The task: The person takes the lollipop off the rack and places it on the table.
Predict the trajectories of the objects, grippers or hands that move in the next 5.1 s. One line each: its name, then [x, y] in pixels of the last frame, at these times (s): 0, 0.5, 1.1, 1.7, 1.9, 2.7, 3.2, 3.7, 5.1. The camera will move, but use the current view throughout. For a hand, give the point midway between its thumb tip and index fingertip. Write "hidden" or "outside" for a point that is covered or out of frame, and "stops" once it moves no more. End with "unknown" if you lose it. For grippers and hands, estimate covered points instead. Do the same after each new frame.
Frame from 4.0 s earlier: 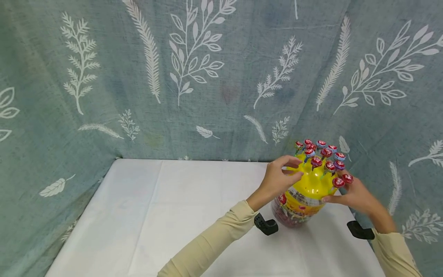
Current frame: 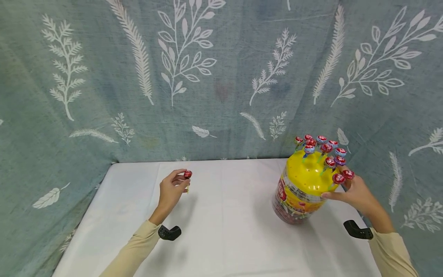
red lollipop with yellow stick: [188, 175] [173, 183] [170, 189] stops
left hand: [181, 174] [166, 183] [163, 188] [166, 188] [166, 186] [178, 173] [197, 165] [217, 160] [272, 150]

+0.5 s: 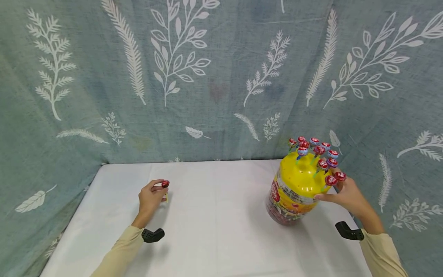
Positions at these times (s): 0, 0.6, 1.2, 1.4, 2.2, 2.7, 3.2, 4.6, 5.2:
left hand: [159, 184] [156, 190] [159, 190] [158, 188] [171, 174] [190, 167] [210, 162] [266, 152] [288, 154]

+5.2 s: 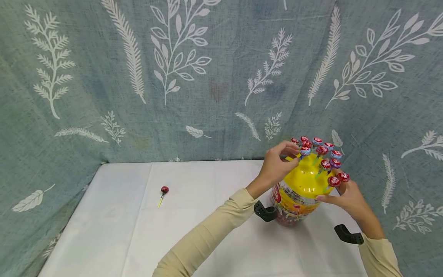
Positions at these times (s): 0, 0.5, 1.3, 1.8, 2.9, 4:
blue lollipop with green stick: [305, 152] [305, 150] [294, 143] [276, 145] [242, 158] [216, 170]
left hand: [290, 154] [294, 151] [283, 145] [266, 146] [234, 159] [208, 171]

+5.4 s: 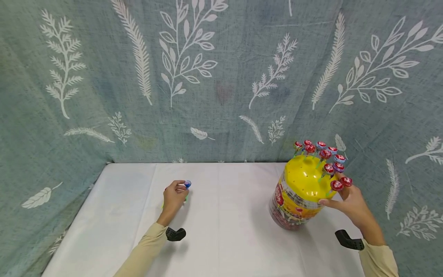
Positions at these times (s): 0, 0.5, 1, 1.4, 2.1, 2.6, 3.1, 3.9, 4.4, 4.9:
left hand: [180, 185] [176, 191] [174, 193] [177, 190] [199, 182] [221, 177] [242, 175] [286, 180] [313, 185] [328, 185]

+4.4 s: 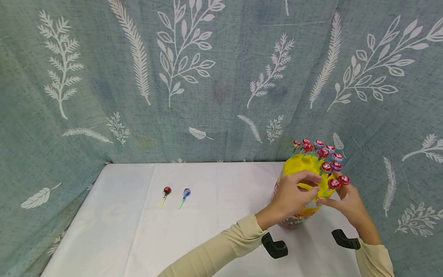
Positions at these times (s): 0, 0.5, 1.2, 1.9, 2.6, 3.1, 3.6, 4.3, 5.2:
red lollipop with green stick: [334, 184] [335, 183] [338, 180] [315, 177] [283, 172] [264, 174] [251, 173] [229, 176] [211, 182]
left hand: [310, 183] [325, 183] [327, 179] [307, 176] [276, 172] [258, 173] [245, 173] [223, 175] [204, 182]

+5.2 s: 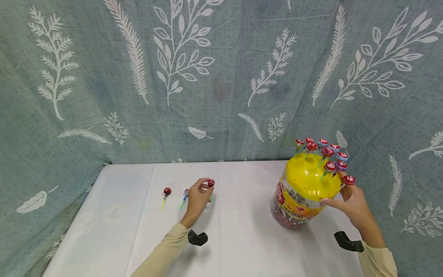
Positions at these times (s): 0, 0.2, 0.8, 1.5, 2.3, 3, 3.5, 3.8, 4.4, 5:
red lollipop with green stick: [211, 184] [207, 187] [204, 192] stops
left hand: [205, 183] [201, 186] [198, 191] [196, 190] [214, 182] [239, 176] [265, 171] [279, 169] [307, 169] [319, 169]

